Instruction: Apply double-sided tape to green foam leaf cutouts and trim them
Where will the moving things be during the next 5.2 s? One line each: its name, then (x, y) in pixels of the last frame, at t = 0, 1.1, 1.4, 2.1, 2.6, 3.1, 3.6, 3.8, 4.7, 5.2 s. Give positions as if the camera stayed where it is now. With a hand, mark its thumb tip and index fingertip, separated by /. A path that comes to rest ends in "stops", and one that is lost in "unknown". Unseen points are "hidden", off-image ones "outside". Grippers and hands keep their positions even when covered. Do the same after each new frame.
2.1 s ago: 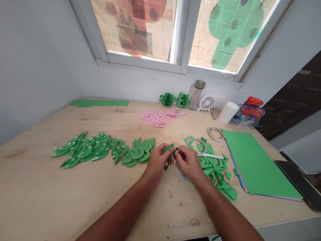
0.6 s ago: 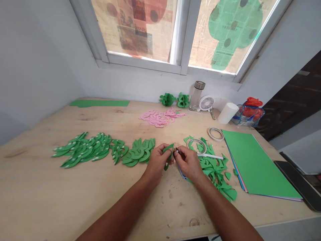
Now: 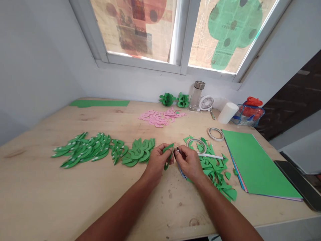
green foam leaf cutout: (169, 151) (170, 150) (171, 151) (172, 152) (175, 153) stops
blue thread snips: (180, 167) (180, 162) (180, 160) (181, 160) (180, 162) (179, 162) stops
left hand: (175, 148)/(173, 152) (176, 148)/(173, 149) (177, 149)/(174, 152) (179, 150)/(177, 153) (180, 153)/(177, 153) stops
right hand: (176, 152)/(176, 159) (179, 149)/(180, 155) (180, 146)/(180, 152) (181, 145)/(181, 152) (179, 147)/(180, 153) (180, 149)/(180, 154) (180, 148)/(183, 156) stops

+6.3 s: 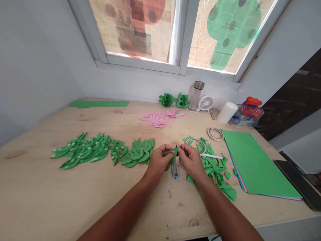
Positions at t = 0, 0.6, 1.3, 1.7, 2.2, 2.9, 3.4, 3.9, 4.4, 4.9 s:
right hand: (178, 150)/(181, 156) (178, 150)/(181, 157) (178, 150)/(179, 155) (178, 150)/(178, 155) (178, 150)/(176, 151) stops

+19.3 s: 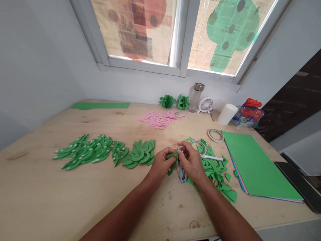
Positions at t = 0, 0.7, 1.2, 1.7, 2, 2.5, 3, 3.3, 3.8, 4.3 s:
right hand: (179, 152)/(177, 146) (178, 152)/(177, 145) (180, 150)/(179, 143) (181, 149)/(180, 143) (182, 149)/(181, 142) (182, 150)/(178, 152) stops

